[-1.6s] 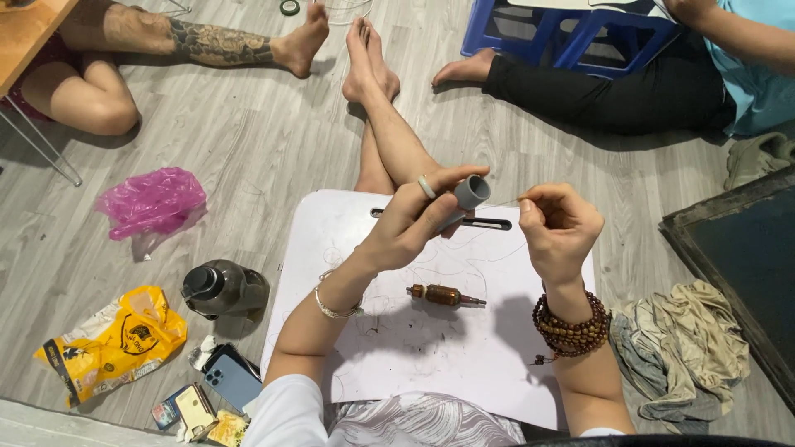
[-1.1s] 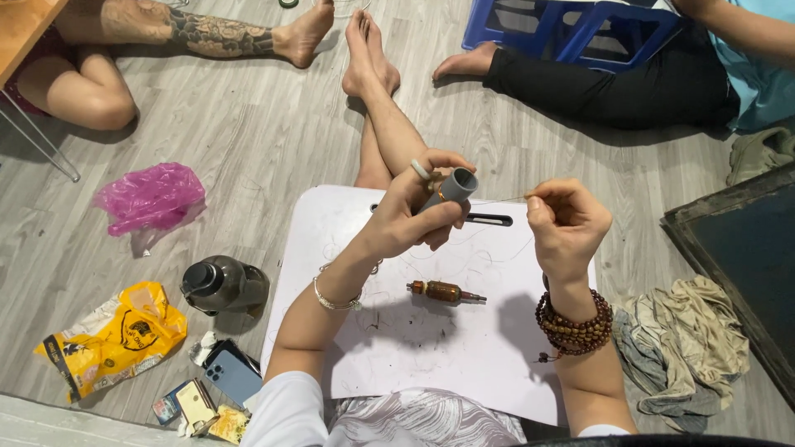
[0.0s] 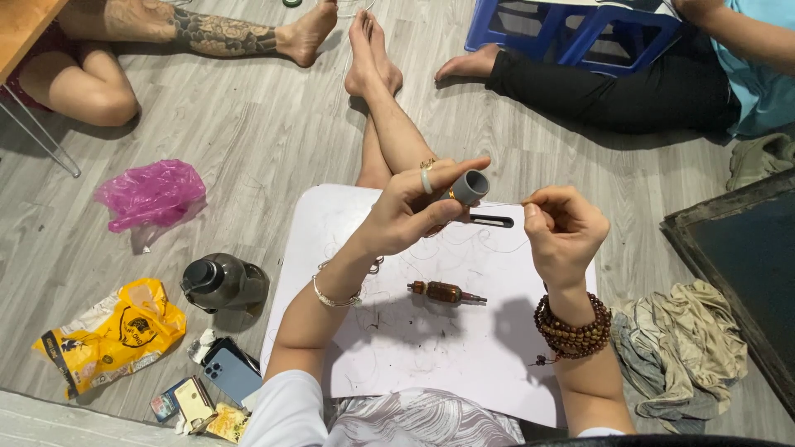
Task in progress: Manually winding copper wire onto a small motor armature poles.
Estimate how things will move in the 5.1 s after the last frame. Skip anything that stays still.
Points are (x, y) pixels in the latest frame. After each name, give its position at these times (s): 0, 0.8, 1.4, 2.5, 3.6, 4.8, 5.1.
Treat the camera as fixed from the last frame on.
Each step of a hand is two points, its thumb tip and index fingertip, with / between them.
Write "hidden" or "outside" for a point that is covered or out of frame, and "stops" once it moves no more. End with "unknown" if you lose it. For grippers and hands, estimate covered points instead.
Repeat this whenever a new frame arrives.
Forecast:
grey plastic tube: (462, 194) (430, 188) (464, 202) (456, 210) (373, 203) (452, 201) (458, 207)
thin copper wire: (503, 204) (486, 207) (483, 212) (481, 218) (452, 196) (486, 209) (486, 212)
left hand: (461, 205)/(484, 158) (455, 205)/(462, 158) (477, 219)/(488, 176) (469, 226)/(480, 184) (406, 226)/(399, 173) (470, 213)/(477, 173) (474, 221)/(483, 179)
right hand: (524, 200)/(525, 203) (512, 214)/(507, 207) (478, 219)/(474, 212) (482, 208)/(481, 210) (504, 176)/(502, 178) (586, 319)/(497, 200) (512, 222)/(488, 187)

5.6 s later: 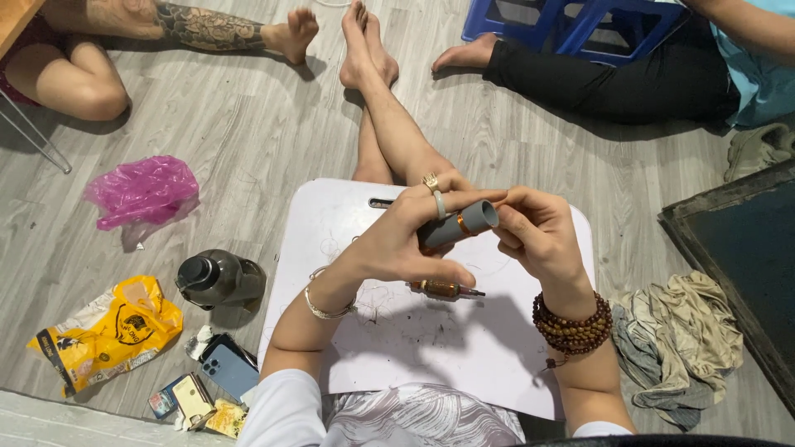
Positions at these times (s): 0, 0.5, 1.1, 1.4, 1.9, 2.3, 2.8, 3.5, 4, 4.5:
grey plastic tube: (461, 225) (470, 202) (462, 195) (472, 199) (477, 208) (479, 205) (481, 211) (487, 210) (479, 213) (471, 204)
thin copper wire: (496, 220) (502, 204) (493, 201) (500, 199) (502, 205) (505, 207) (506, 206) (511, 209) (507, 208) (499, 207)
left hand: (478, 281)/(500, 191) (474, 222)/(496, 173) (468, 212)/(475, 160) (463, 196)/(490, 160) (472, 200)/(502, 166) (482, 216)/(509, 178) (484, 227)/(510, 181) (480, 216)/(503, 185) (484, 223)/(501, 183) (483, 225)/(494, 171)
right hand: (500, 210)/(486, 212) (517, 199)/(508, 197) (517, 197)/(510, 195) (517, 197)/(509, 195) (513, 197)/(508, 194) (511, 196)/(506, 192) (507, 193)/(500, 188) (506, 197)/(503, 194) (503, 200)/(499, 196) (498, 202)/(495, 200)

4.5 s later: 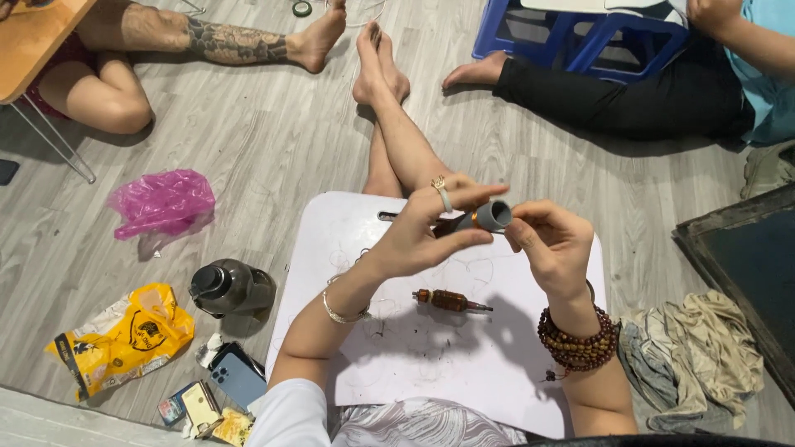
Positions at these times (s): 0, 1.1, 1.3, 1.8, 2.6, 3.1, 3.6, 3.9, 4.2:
grey plastic tube: (481, 220) (458, 205) (460, 195) (470, 211) (445, 197) (459, 210) (462, 208) (469, 204) (468, 211)
thin copper wire: (508, 223) (485, 224) (487, 219) (490, 223) (491, 217) (501, 217) (499, 219) (500, 217) (496, 227)
left hand: (492, 240)/(503, 188) (479, 222)/(487, 171) (475, 217)/(483, 154) (479, 225)/(500, 173) (458, 208)/(479, 157) (466, 230)/(474, 171) (479, 224)/(494, 182) (470, 214)/(492, 180) (479, 232)/(497, 179)
right hand: (507, 218)/(504, 216) (506, 233)/(501, 235) (513, 228)/(506, 228) (510, 234)/(507, 239) (520, 217)/(517, 223) (517, 216)/(516, 223) (510, 221)/(510, 224) stops

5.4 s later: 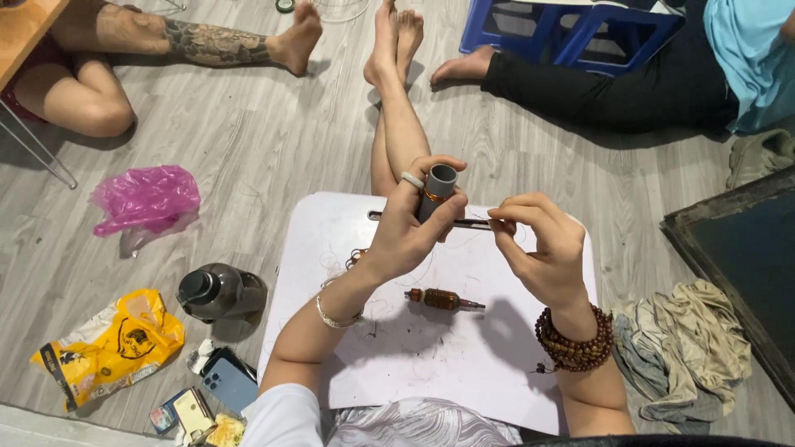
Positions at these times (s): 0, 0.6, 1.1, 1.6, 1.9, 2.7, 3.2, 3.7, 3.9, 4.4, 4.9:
grey plastic tube: (437, 190) (433, 196) (444, 213) (441, 209) (437, 207) (423, 214) (422, 225) (414, 226) (414, 226) (420, 224) (417, 220)
thin copper wire: (478, 216) (476, 218) (474, 233) (469, 232) (477, 229) (485, 234) (458, 254) (465, 258) (467, 261) (475, 244) (484, 243)
left hand: (461, 197)/(463, 163) (463, 207)/(462, 170) (467, 229)/(475, 196) (462, 223)/(470, 188) (462, 218)/(467, 179) (452, 225)/(457, 195) (446, 244)/(454, 214) (440, 245)/(448, 221) (441, 246)/(449, 219) (443, 242)/(450, 216) (441, 230)/(440, 205)
right hand: (494, 217)/(490, 214) (505, 211)/(490, 208) (492, 249)/(470, 245) (483, 241)/(480, 234) (485, 232)/(500, 239) (516, 243)/(515, 227) (493, 261)/(472, 267) (484, 270)/(477, 260) (479, 273)/(480, 261) (493, 243)/(490, 246) (499, 271)/(490, 271)

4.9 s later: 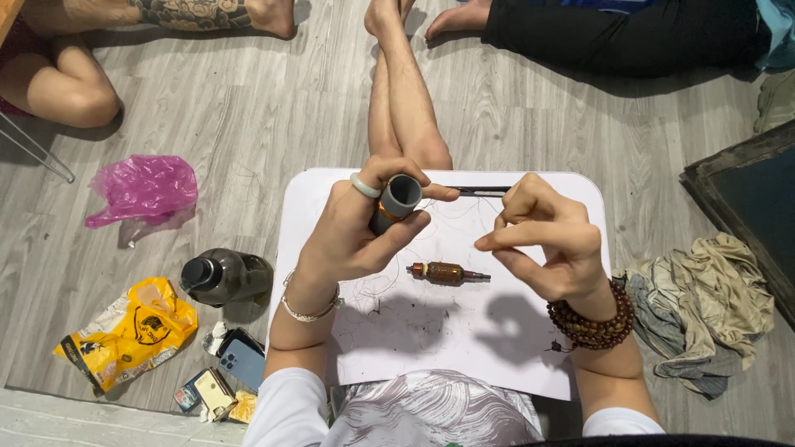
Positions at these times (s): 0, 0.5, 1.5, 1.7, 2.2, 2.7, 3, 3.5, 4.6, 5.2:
grey plastic tube: (397, 200) (396, 224) (405, 237) (412, 242) (422, 251) (425, 242) (411, 232) (393, 214) (320, 180) (428, 206)
thin copper wire: (475, 220) (478, 208) (480, 222) (478, 221) (466, 223) (468, 230) (487, 222) (485, 214) (434, 209) (466, 201)
left hand: (424, 209)/(422, 183) (424, 239)/(421, 211) (428, 258)/(431, 230) (434, 262)/(437, 236) (443, 267)/(450, 245) (445, 268)/(454, 242) (432, 259)/(440, 231) (421, 231)/(421, 201) (362, 172)/(340, 165) (450, 208)/(457, 189)
right hand: (494, 247)/(485, 248) (485, 204)/(501, 216) (482, 236)/(481, 209) (504, 222)/(482, 207) (473, 222)/(470, 206) (469, 225)/(474, 220) (479, 230)/(480, 232) (486, 227)/(488, 228) (479, 205)/(470, 206) (501, 217)/(479, 185)

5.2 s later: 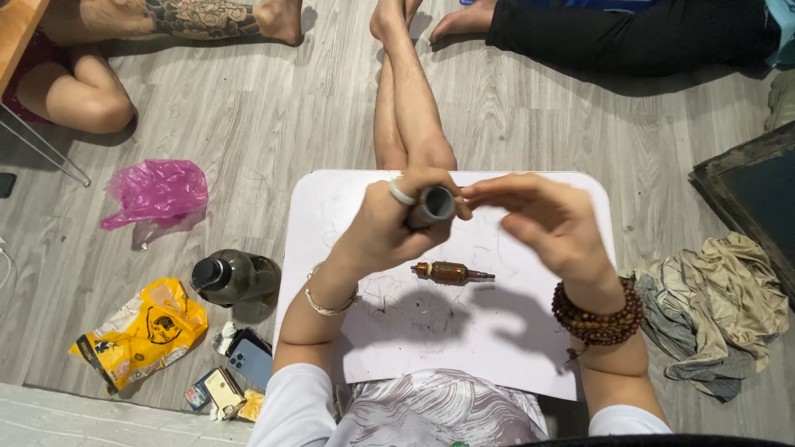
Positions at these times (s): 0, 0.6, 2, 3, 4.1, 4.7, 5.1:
grey plastic tube: (431, 207) (456, 207) (467, 190) (450, 190) (432, 178) (430, 176) (442, 177)
thin copper wire: (468, 202) (489, 210) (490, 208) (487, 194) (473, 185) (473, 189) (478, 191)
left hand: (453, 209)/(459, 190) (482, 222)/(485, 167) (484, 204)/(487, 160) (450, 199)/(472, 162) (455, 198)/(463, 147) (446, 195)/(461, 142) (448, 197)/(460, 137)
right hand: (503, 218)/(481, 187) (491, 211)/(495, 213) (480, 206)/(477, 203) (497, 184)/(499, 188) (492, 178)/(496, 185) (492, 184)/(497, 191) (493, 186)/(497, 192)

